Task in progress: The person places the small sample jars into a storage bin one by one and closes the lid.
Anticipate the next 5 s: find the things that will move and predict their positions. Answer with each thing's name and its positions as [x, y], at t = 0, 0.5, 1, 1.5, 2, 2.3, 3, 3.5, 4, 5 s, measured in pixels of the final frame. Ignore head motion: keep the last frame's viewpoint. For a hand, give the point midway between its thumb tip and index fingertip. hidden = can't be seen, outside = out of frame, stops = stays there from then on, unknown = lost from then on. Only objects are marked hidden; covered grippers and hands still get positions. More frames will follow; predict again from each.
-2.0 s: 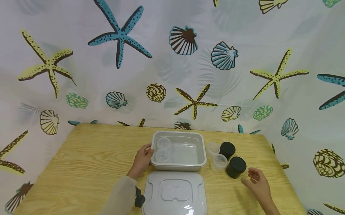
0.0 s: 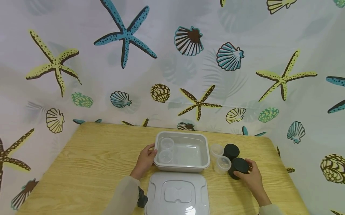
black sample jar: [239, 168] [241, 168] [244, 166] [245, 163] [241, 161] [238, 159] [228, 154] [222, 152] [216, 148] [202, 145]
right hand: [225, 159] [227, 159] [230, 157] [230, 154] [226, 152] [224, 150] [214, 146] [210, 144] [203, 141] [191, 138]

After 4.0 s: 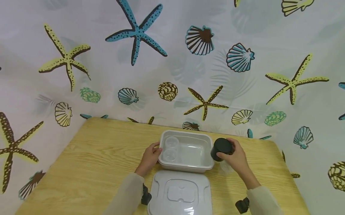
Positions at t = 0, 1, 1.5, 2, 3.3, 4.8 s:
black sample jar: [221, 149] [208, 145] [201, 145] [194, 146] [187, 148] [187, 146]
right hand: [209, 142] [196, 137] [188, 139] [182, 140] [176, 142] [183, 142]

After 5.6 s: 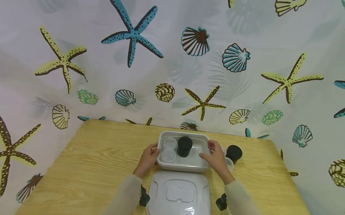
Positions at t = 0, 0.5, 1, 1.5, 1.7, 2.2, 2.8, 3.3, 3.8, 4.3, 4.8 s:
right hand: [192, 143] [197, 146] [207, 150] [211, 153] [212, 154] [213, 155] [212, 156] [211, 158] stops

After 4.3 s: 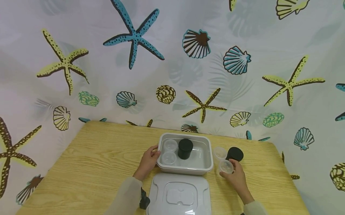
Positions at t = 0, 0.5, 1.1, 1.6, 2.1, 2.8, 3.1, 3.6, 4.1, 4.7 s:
clear plastic sample jar: [226, 168] [225, 167] [226, 167] [228, 166] [229, 164] [230, 159] [229, 155] [223, 152] [217, 151] [212, 151]
right hand: [211, 160] [210, 160] [211, 160] [212, 159] [213, 157] [214, 152] [213, 149] [208, 146] [202, 145] [198, 146]

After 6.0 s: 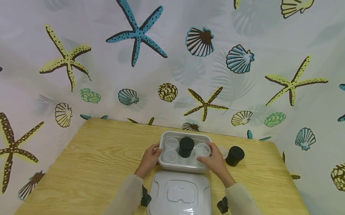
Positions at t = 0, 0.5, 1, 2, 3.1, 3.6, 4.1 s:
clear plastic sample jar: [202, 151] [199, 153] [197, 153] [191, 155] [187, 156] stops
right hand: [190, 146] [187, 148] [184, 149] [179, 151] [175, 152] stops

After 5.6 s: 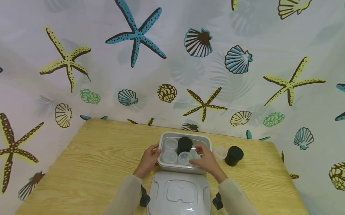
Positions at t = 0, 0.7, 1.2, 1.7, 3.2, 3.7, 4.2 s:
right hand: [181, 149] [188, 148] [193, 147] [198, 148] [215, 159] [218, 160] [221, 160]

